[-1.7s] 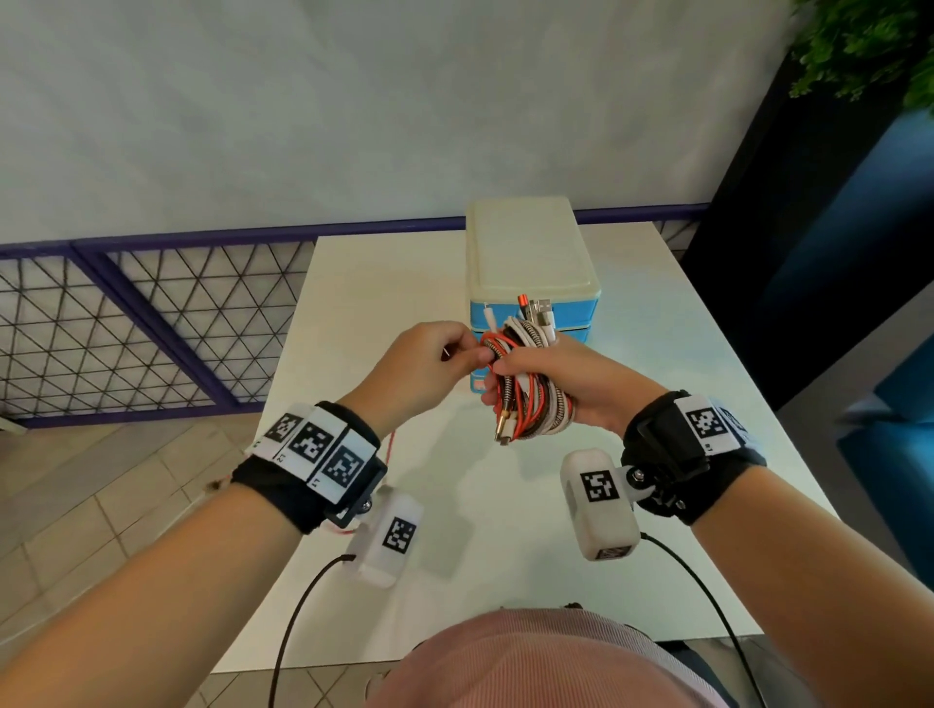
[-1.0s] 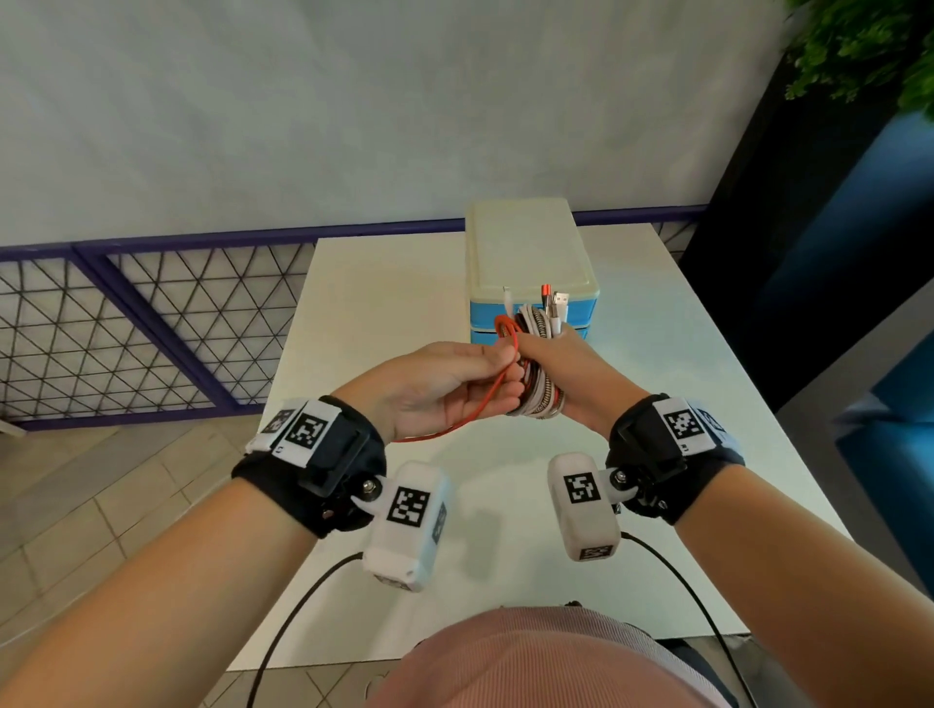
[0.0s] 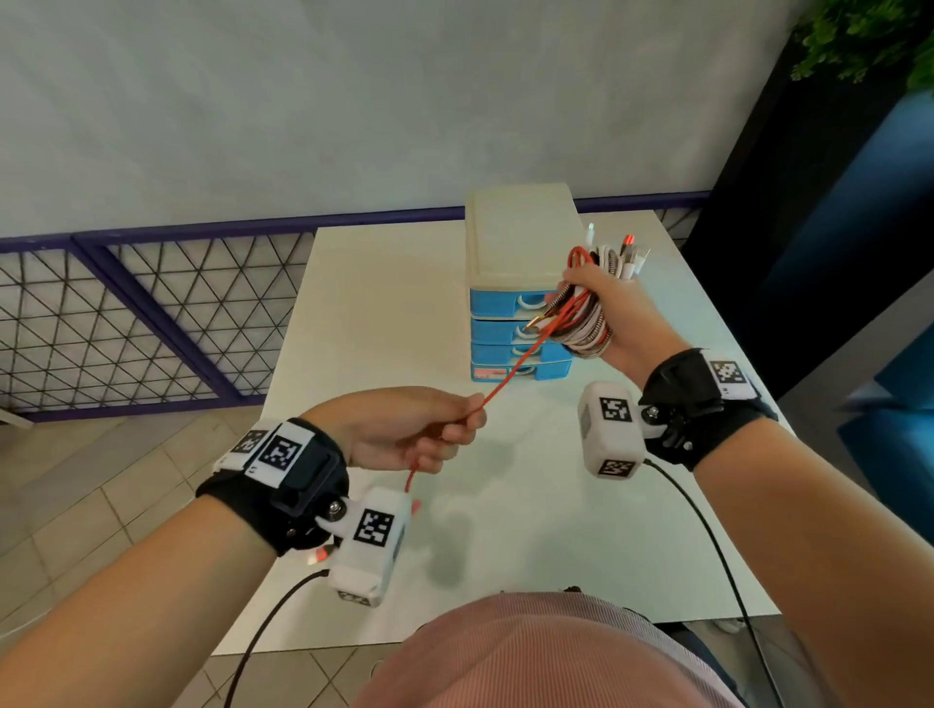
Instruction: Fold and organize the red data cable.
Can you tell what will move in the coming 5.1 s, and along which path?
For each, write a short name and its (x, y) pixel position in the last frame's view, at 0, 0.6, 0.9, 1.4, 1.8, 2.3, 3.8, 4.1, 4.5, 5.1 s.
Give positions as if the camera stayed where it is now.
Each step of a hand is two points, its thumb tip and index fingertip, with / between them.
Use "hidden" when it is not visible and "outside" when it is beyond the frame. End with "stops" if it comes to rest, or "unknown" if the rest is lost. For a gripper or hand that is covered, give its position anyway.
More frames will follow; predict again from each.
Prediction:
bundle of red and white data cables: (587, 302) (536, 350) (527, 353) (568, 341) (543, 342) (544, 339) (527, 355) (537, 359) (541, 340) (542, 334)
left hand: (485, 398)/(476, 423) (485, 337)/(483, 343) (489, 322)/(484, 327) (449, 324)/(450, 345) (521, 332)/(527, 344) (527, 334)/(521, 359) (497, 330)/(487, 348) (477, 327)/(471, 346) (459, 320)/(476, 322) (474, 312)/(483, 319)
right hand: (563, 275)/(566, 278) (497, 348)/(497, 349) (494, 343)/(489, 340) (541, 326)/(540, 323) (502, 318)/(500, 323) (508, 314)/(515, 321) (487, 347)/(482, 337) (500, 358)/(501, 346) (509, 324)/(514, 321) (515, 310)/(516, 313)

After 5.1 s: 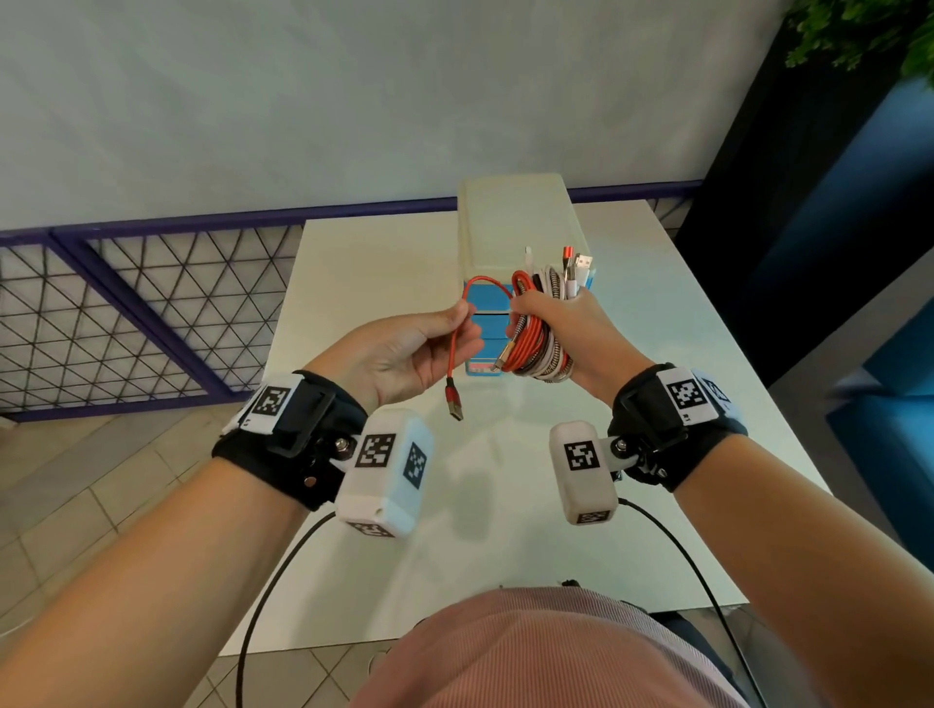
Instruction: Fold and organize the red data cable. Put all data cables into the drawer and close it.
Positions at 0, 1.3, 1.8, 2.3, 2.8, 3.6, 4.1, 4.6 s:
bundle of red and white data cables: (539, 328) (538, 336) (513, 348) (527, 390) (519, 398) (503, 376) (487, 373) (474, 369)
left hand: (469, 307)/(479, 313) (484, 347)/(474, 309) (492, 343)/(485, 289) (498, 361)/(529, 311) (493, 386)/(493, 343) (492, 382)/(492, 342) (484, 395)/(484, 360) (472, 396)/(462, 391)
right hand: (511, 304)/(511, 306) (505, 307)/(495, 311) (475, 338)/(477, 329) (479, 384)/(481, 385) (462, 399)/(467, 377) (483, 403)/(487, 364) (482, 399)/(489, 351) (503, 385)/(475, 312)

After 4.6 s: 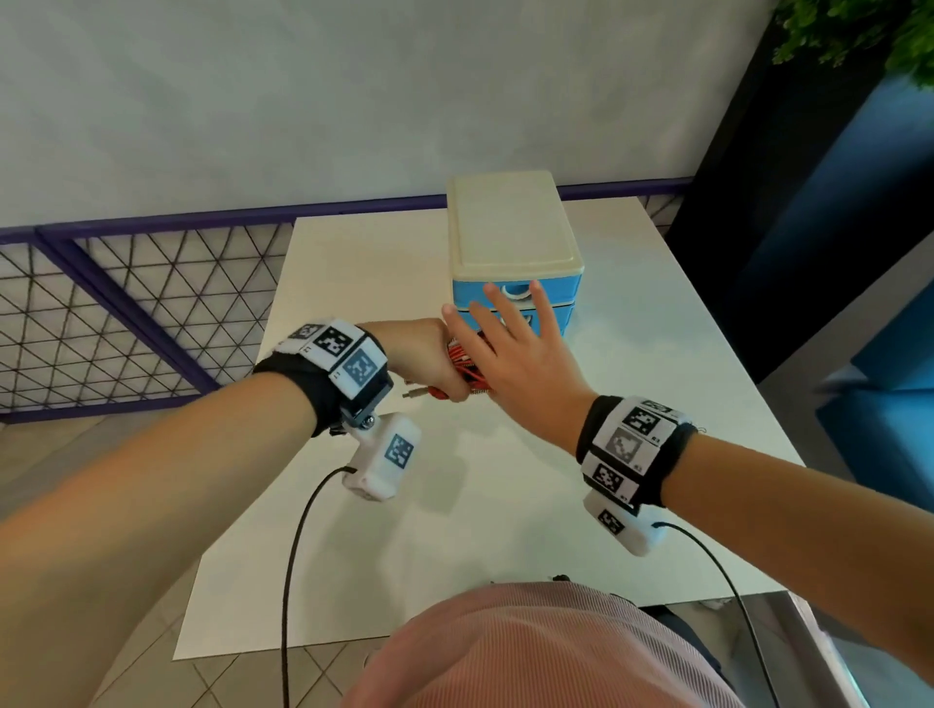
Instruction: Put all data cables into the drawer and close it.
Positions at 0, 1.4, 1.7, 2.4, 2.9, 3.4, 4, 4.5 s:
bundle of red and white data cables: (463, 366) (527, 355) (563, 291) (517, 299) (508, 300) (510, 317) stops
blue plastic drawer: (517, 290) (522, 313) (529, 325) stops
left hand: (460, 393)/(451, 389) (487, 300)/(491, 273) (495, 349)/(493, 275) (504, 309)/(518, 285) (489, 291)/(481, 292) (475, 289)/(483, 292) (481, 297)/(483, 302) (482, 306)/(476, 314)
right hand: (491, 382)/(463, 309) (554, 373)/(541, 347) (579, 334)/(568, 302) (549, 315)/(558, 301) (494, 319)/(522, 294) (495, 341)/(513, 287) (500, 346)/(492, 346) (492, 346)/(483, 337)

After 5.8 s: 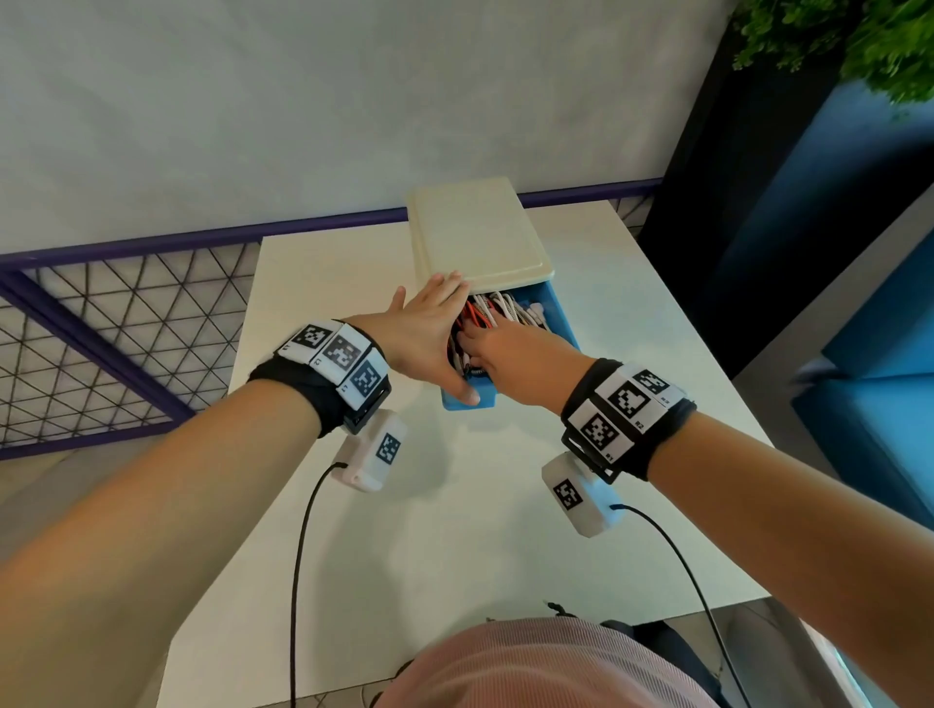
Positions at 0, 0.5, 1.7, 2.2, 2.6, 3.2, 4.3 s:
blue plastic drawer: (511, 345) (510, 339) (504, 336) (509, 339) (505, 329) (496, 326) (484, 291)
left hand: (479, 404)/(469, 282) (479, 399)/(471, 281) (476, 406)/(469, 280) (476, 398)/(475, 282) (476, 388)/(475, 284) (476, 387)/(469, 286) (444, 290)/(464, 278)
right hand: (485, 362)/(457, 338) (497, 354)/(473, 319) (483, 353)/(457, 343) (477, 351)/(462, 345) (483, 327)/(484, 345) (452, 341)/(482, 280) (487, 294)/(488, 273)

